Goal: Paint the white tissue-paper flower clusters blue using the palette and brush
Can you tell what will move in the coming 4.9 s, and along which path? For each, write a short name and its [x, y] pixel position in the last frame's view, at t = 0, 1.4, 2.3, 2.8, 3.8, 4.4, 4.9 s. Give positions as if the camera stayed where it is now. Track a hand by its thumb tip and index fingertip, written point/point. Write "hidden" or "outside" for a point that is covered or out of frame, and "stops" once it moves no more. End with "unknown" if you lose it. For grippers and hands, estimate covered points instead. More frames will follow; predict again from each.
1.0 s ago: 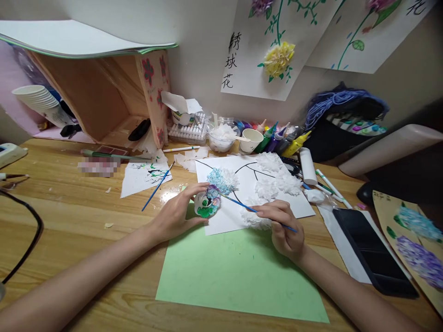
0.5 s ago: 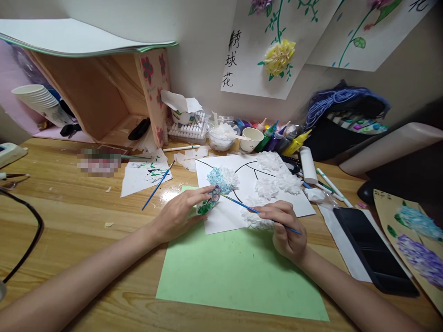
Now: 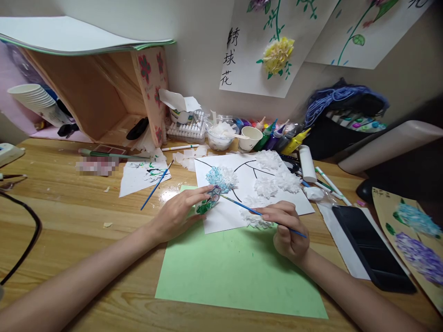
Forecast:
thin blue paintbrush: [262, 215] [279, 189] [278, 193] [271, 206] [256, 220] [250, 229] [244, 233]
left hand: [203, 212]/[210, 198] [206, 222]/[205, 189] [206, 223]/[205, 189] [207, 221]/[204, 187] stops
right hand: [279, 227]/[261, 219] [304, 190]/[287, 191] [300, 194]/[283, 196] [286, 215]/[270, 208] [271, 227]/[253, 222] [266, 243]/[245, 233] [256, 250]/[238, 239]

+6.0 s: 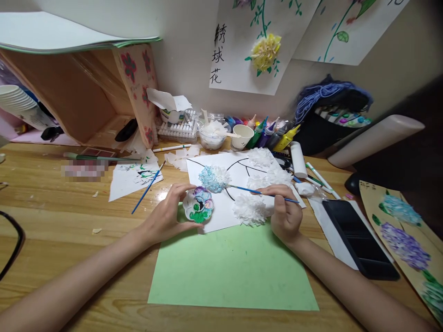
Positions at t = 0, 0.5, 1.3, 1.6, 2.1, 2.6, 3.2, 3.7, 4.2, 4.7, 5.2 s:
thin blue paintbrush: [262, 193] [263, 190] [264, 188] [259, 192] [261, 197] [244, 217] [244, 210] [244, 203] [247, 208] [245, 214] [234, 227]
left hand: [202, 226]/[197, 187] [202, 227]/[197, 188] [202, 226]/[198, 188] [202, 227]/[197, 189] [201, 223]/[195, 187] [199, 215]/[190, 181] [198, 215]/[194, 188] [198, 215]/[195, 189] [200, 220]/[195, 186] stops
right hand: [276, 195]/[262, 194] [278, 195]/[264, 193] [279, 190]/[261, 190] [271, 194]/[258, 193] [275, 205]/[260, 202] [257, 228]/[242, 226] [258, 217]/[244, 216] [260, 208]/[246, 208] [264, 214]/[249, 212] [260, 221]/[244, 218] [249, 241]/[231, 233]

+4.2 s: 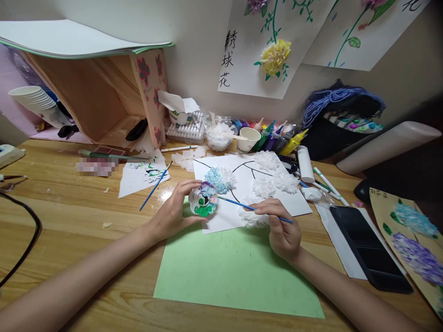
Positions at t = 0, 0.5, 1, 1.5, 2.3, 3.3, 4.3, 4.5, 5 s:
thin blue paintbrush: [253, 209] [251, 215] [240, 228] [239, 227] [249, 226] [269, 187] [273, 187] stops
right hand: [271, 216]/[255, 214] [266, 223]/[250, 219] [254, 242]/[237, 234] [253, 241]/[236, 233] [267, 238]/[246, 230] [288, 187]/[277, 187] [292, 187]/[280, 188] stops

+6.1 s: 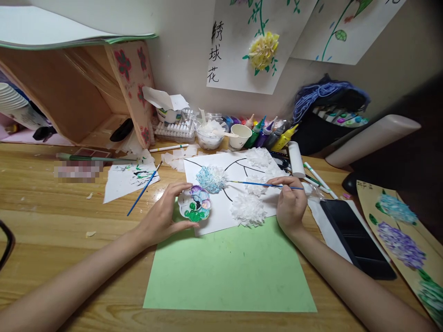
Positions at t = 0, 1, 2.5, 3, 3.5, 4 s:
thin blue paintbrush: [265, 185] [268, 188] [249, 206] [271, 183] [266, 187] [266, 186]
right hand: [283, 185]/[275, 185] [286, 186]/[277, 189] [264, 209]/[253, 210] [290, 188]/[285, 188] [284, 187]/[279, 189] [285, 187]/[280, 188]

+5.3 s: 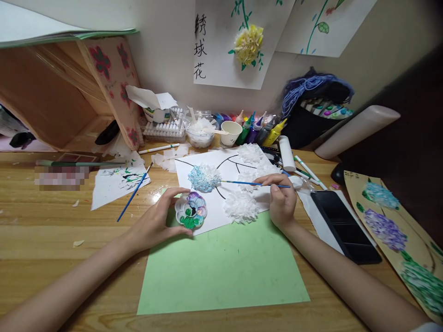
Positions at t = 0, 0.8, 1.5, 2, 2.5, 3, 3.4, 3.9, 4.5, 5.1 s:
thin blue paintbrush: [256, 184] [257, 185] [256, 185] [259, 183] [242, 207] [238, 215] [238, 211] [241, 203] [239, 200] [258, 181]
right hand: [271, 184]/[264, 185] [274, 185]/[266, 187] [273, 183]/[265, 186] [276, 183]/[268, 185] [256, 206]/[249, 210] [250, 220]/[239, 222] [250, 216]/[239, 215] [255, 204]/[243, 206] [256, 201]/[246, 203] [278, 173]/[267, 181]

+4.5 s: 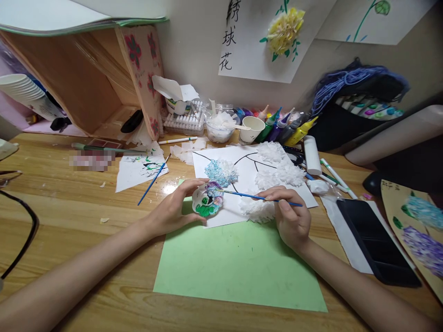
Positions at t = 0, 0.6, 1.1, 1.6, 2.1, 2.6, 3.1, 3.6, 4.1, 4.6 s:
thin blue paintbrush: [260, 197] [280, 180] [283, 182] [278, 181] [281, 184] [280, 183] [279, 186] [277, 190] [278, 193] [275, 191]
right hand: [279, 200]/[268, 202] [306, 173]/[291, 181] [307, 176]/[293, 183] [300, 175]/[284, 181] [307, 178]/[289, 185] [302, 177]/[286, 185] [298, 184]/[282, 189] [297, 193]/[278, 194] [299, 195]/[281, 197] [292, 192]/[275, 195]

